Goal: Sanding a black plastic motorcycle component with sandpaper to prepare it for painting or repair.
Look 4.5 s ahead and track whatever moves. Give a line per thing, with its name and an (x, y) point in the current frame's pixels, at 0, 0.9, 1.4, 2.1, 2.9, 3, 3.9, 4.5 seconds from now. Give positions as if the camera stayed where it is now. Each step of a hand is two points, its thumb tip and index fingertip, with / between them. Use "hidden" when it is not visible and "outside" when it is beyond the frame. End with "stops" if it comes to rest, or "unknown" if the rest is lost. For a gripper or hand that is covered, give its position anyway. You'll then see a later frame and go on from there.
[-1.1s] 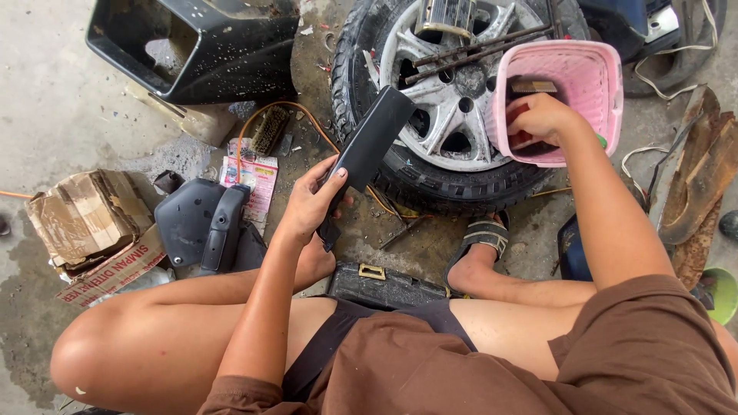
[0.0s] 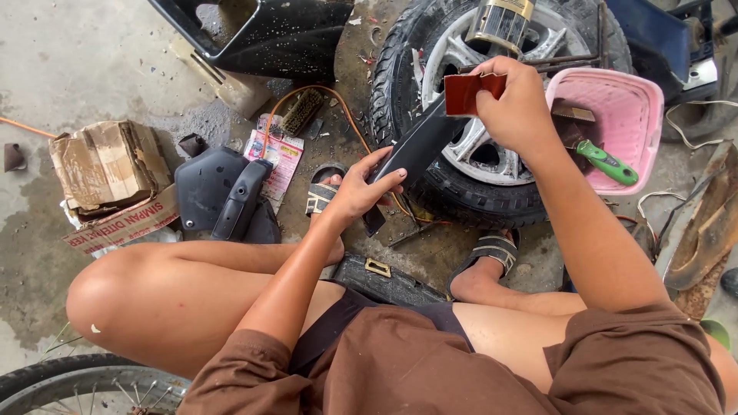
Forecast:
long black plastic motorcycle part: (415, 150) (390, 124) (366, 121) (438, 117) (435, 122) (436, 120) (443, 90) (389, 68)
red-brown sandpaper piece: (470, 93) (560, 143) (537, 127) (484, 90) (475, 95) (485, 87) (591, 76) (552, 164)
left hand: (402, 172)/(394, 147) (394, 173)/(380, 126) (387, 161)/(376, 132) (432, 151)/(420, 111) (447, 152)/(427, 105) (434, 158)/(422, 117) (450, 131)/(429, 90) (392, 89)/(391, 80)
right hand: (484, 94)/(468, 83) (567, 139)/(553, 129) (550, 147)/(535, 142) (503, 84)/(484, 79) (482, 89)/(475, 80) (494, 83)/(488, 73) (594, 70)/(586, 61) (541, 147)/(535, 144)

